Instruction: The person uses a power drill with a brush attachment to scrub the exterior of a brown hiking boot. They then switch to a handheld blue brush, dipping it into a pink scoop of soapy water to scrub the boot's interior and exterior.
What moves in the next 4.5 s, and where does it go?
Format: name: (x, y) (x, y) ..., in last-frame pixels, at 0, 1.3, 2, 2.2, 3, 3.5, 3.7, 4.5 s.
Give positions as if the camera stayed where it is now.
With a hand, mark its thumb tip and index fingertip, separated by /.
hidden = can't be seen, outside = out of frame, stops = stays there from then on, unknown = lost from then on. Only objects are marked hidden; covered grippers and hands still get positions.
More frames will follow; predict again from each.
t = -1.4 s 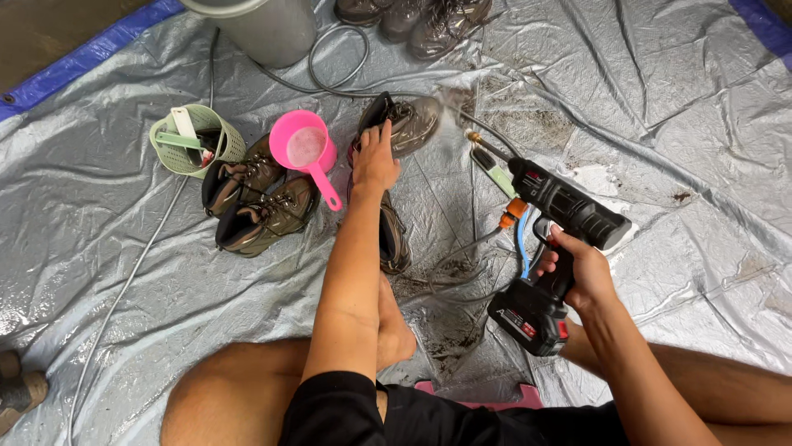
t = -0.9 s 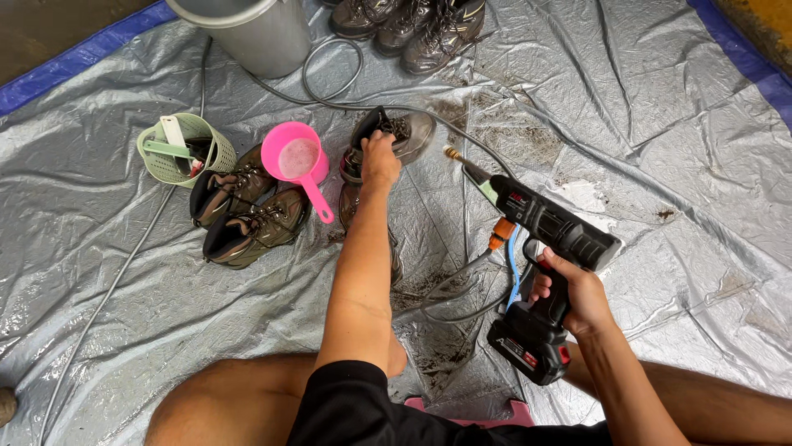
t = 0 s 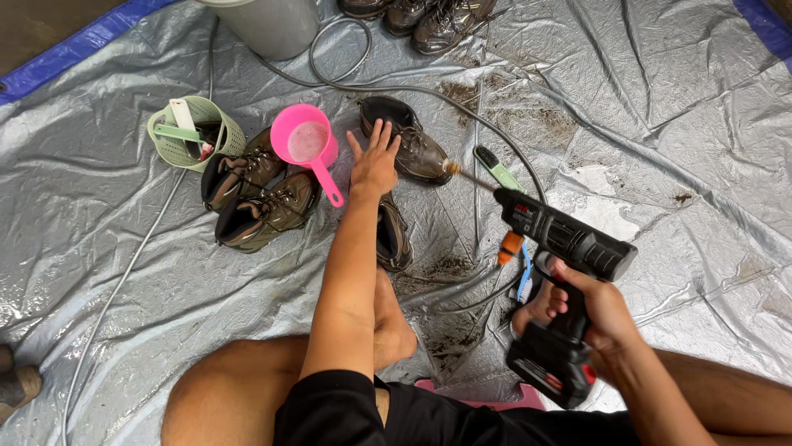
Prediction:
black cordless pressure washer gun: (566, 239) (571, 244) (576, 239) (573, 238) (583, 246) (573, 236) (566, 233) (593, 224)
brown hiking boot: (408, 142) (406, 137) (403, 137) (404, 140) (443, 135) (441, 126) (415, 125) (432, 136)
left hand: (393, 170)/(397, 139) (415, 207)/(436, 186) (414, 166)/(410, 158) (426, 126)/(404, 100) (434, 141)/(435, 144) (438, 124)/(434, 128) (409, 108)/(398, 98) (434, 130)/(433, 113)
right hand: (552, 259)/(550, 277) (568, 272)/(567, 287) (569, 269)/(565, 279) (569, 268)/(576, 294) (583, 276)/(582, 290) (563, 261)/(560, 276) (563, 262)/(560, 278) (580, 251)/(576, 268)

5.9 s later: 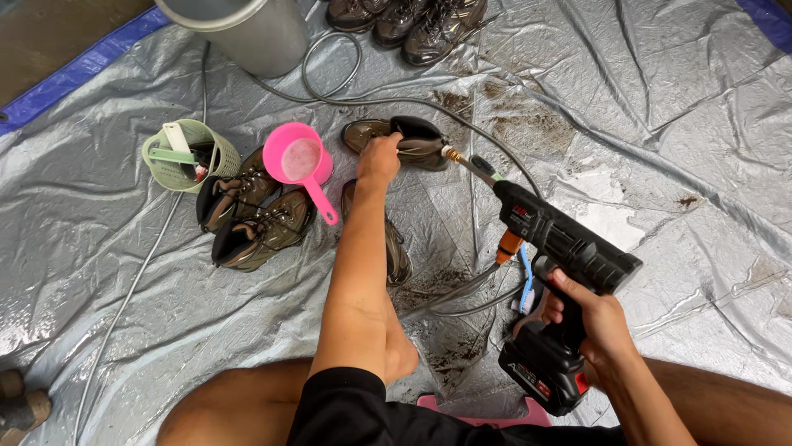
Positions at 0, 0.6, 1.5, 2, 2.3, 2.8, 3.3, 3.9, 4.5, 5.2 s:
black cordless pressure washer gun: (566, 242) (558, 253) (567, 260) (571, 253) (563, 254) (558, 247) (538, 256) (535, 254) (567, 243) (559, 250)
brown hiking boot: (396, 141) (388, 157) (391, 156) (392, 147) (395, 146) (398, 134) (399, 136) (400, 134) (397, 142) (396, 143)
left hand: (396, 152)/(400, 138) (415, 175)/(416, 142) (403, 177)/(412, 142) (397, 155)/(401, 127) (402, 154)/(393, 147) (395, 127)/(389, 124) (392, 126)/(386, 121) (395, 126)/(392, 119) (409, 138)/(411, 113) (414, 139)/(418, 115)
right hand: (554, 271)/(548, 281) (543, 282)/(543, 302) (545, 281)/(545, 298) (553, 273)/(550, 291) (550, 277)/(549, 290) (549, 266)/(544, 287) (532, 278)/(528, 296) (529, 279)/(527, 295) (547, 263)/(547, 283) (545, 278)/(544, 294)

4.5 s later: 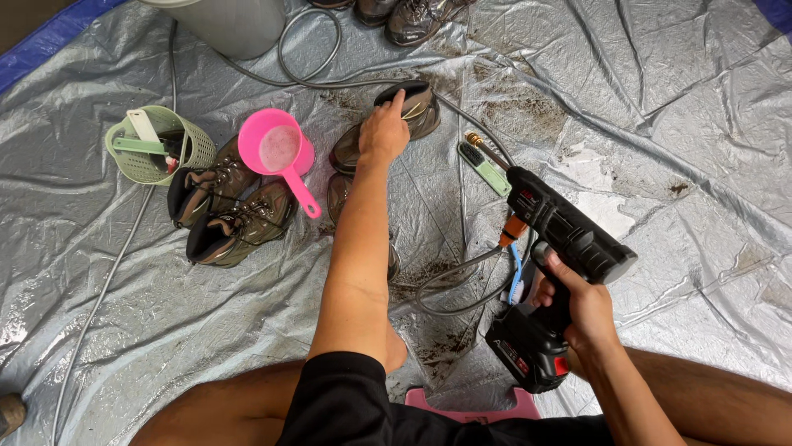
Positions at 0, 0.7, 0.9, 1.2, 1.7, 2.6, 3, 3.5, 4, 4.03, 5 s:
black cordless pressure washer gun: (566, 232) (557, 239) (571, 234) (576, 232) (576, 234) (596, 224) (569, 236) (547, 247) (519, 243) (520, 243) (505, 253)
brown hiking boot: (386, 125) (385, 126) (385, 127) (386, 125) (387, 124) (405, 112) (399, 110) (393, 107) (363, 115) (361, 115) (362, 124)
left hand: (399, 121)/(400, 93) (404, 121)/(408, 96) (400, 116)/(404, 94) (412, 111)/(408, 97) (411, 111)/(409, 99) (405, 112)/(426, 99) (388, 149)/(388, 129) (394, 138)/(371, 118) (377, 146)/(324, 151) (376, 145)/(323, 150) (379, 154)/(325, 157)
right hand: (545, 252)/(545, 274) (543, 269)/(542, 285) (560, 267)/(558, 284) (561, 262)/(559, 288) (562, 266)/(561, 285) (582, 259)/(572, 265) (558, 275)/(555, 275) (540, 287)/(548, 305) (515, 280)/(527, 309) (515, 279)/(527, 308) (496, 295)/(505, 307)

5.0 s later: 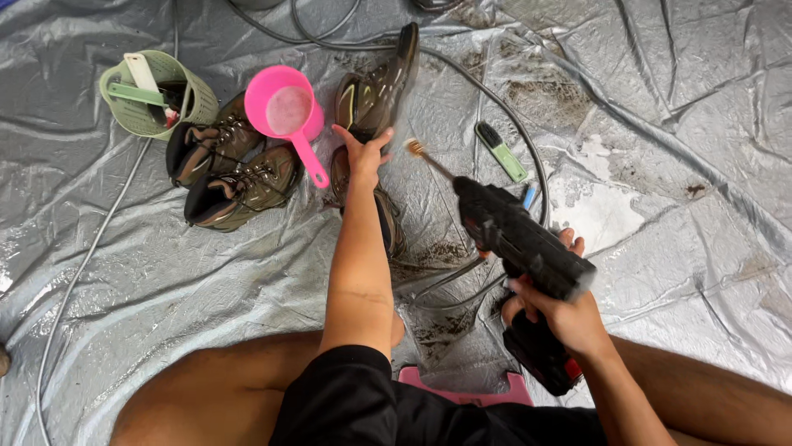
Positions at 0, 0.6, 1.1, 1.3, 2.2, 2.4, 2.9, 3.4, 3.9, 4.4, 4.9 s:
black cordless pressure washer gun: (522, 243) (513, 228) (527, 211) (528, 215) (531, 218) (537, 215) (536, 217) (547, 208) (542, 208) (532, 209) (521, 213)
left hand: (395, 128)/(337, 126) (392, 135)/(345, 125) (381, 147)/(387, 136) (379, 154)/(388, 134) (392, 168)/(388, 137) (397, 169)/(389, 136) (402, 164)/(391, 136) (397, 163)/(396, 122) (396, 163)/(393, 120) (394, 162)/(390, 125) (393, 169)/(386, 130)
right hand: (510, 284)/(517, 298) (504, 265)/(524, 273) (513, 243)/(535, 251) (513, 249)/(521, 257) (521, 246)/(527, 257) (521, 246)/(529, 258) (522, 249)/(528, 262) (531, 243)/(533, 255) (525, 240)/(529, 255) (521, 245)/(530, 262) (517, 249)/(526, 273)

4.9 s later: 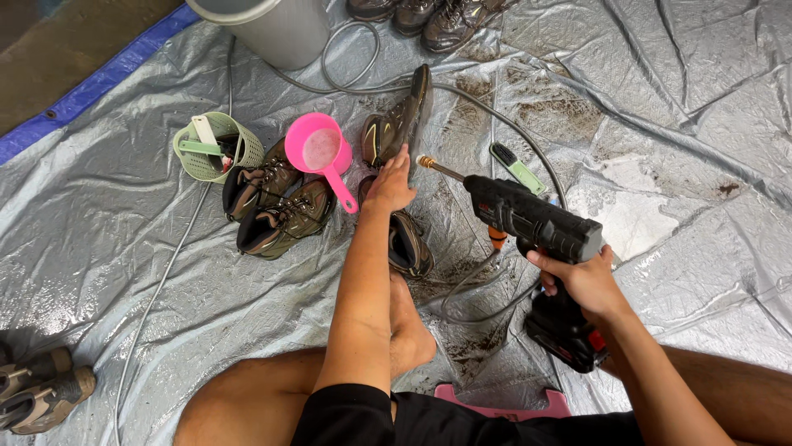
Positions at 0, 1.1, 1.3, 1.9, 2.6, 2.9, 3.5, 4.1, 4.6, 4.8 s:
black cordless pressure washer gun: (531, 221) (537, 231) (531, 235) (545, 227) (548, 220) (541, 228) (550, 218) (551, 213) (559, 226) (553, 236)
brown hiking boot: (397, 123) (398, 125) (400, 126) (399, 125) (398, 125) (398, 125) (400, 123) (411, 125) (407, 137) (405, 134)
left hand: (415, 193)/(406, 159) (421, 211)/(406, 168) (422, 210)/(406, 169) (422, 210)/(405, 168) (423, 211)/(406, 170) (422, 210)/(406, 169) (417, 178)/(407, 161) (409, 164)/(397, 137) (402, 174)/(389, 150) (399, 172)/(386, 148)
right hand: (530, 254)/(542, 278) (531, 266)/(543, 277) (525, 271)/(535, 279) (538, 262)/(550, 274) (537, 257)/(549, 270) (537, 261)/(548, 272) (538, 251)/(548, 268) (540, 249)/(543, 262) (542, 272)/(548, 274) (538, 276)/(544, 277)

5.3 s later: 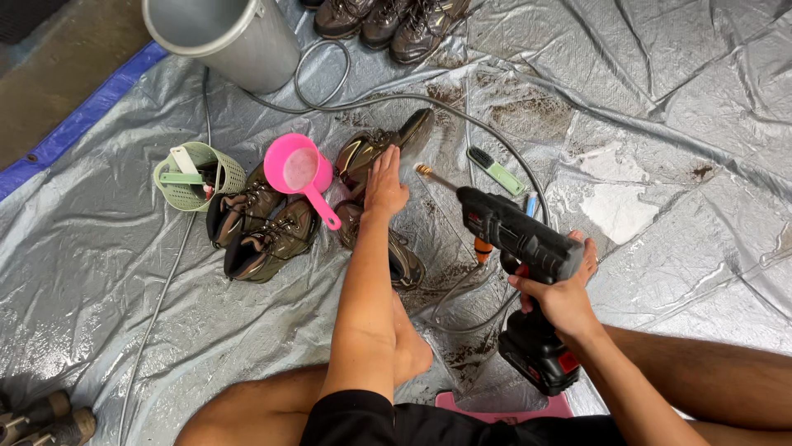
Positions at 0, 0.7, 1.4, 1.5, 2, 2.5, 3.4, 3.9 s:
black cordless pressure washer gun: (520, 235) (525, 238) (540, 218) (548, 212) (555, 203) (561, 193) (562, 163) (559, 183)
left hand: (402, 187)/(396, 150) (415, 194)/(400, 155) (421, 185)/(418, 138) (425, 185)/(420, 137) (430, 184)/(413, 136) (426, 181)/(416, 135) (419, 149)/(436, 108) (415, 150)/(402, 139)
right hand: (509, 283)/(516, 280) (512, 281)/(519, 279) (526, 262)/(531, 261) (533, 255)/(536, 253) (538, 249)/(541, 247) (547, 239)/(552, 237) (556, 210)/(567, 209) (545, 228)/(551, 234)

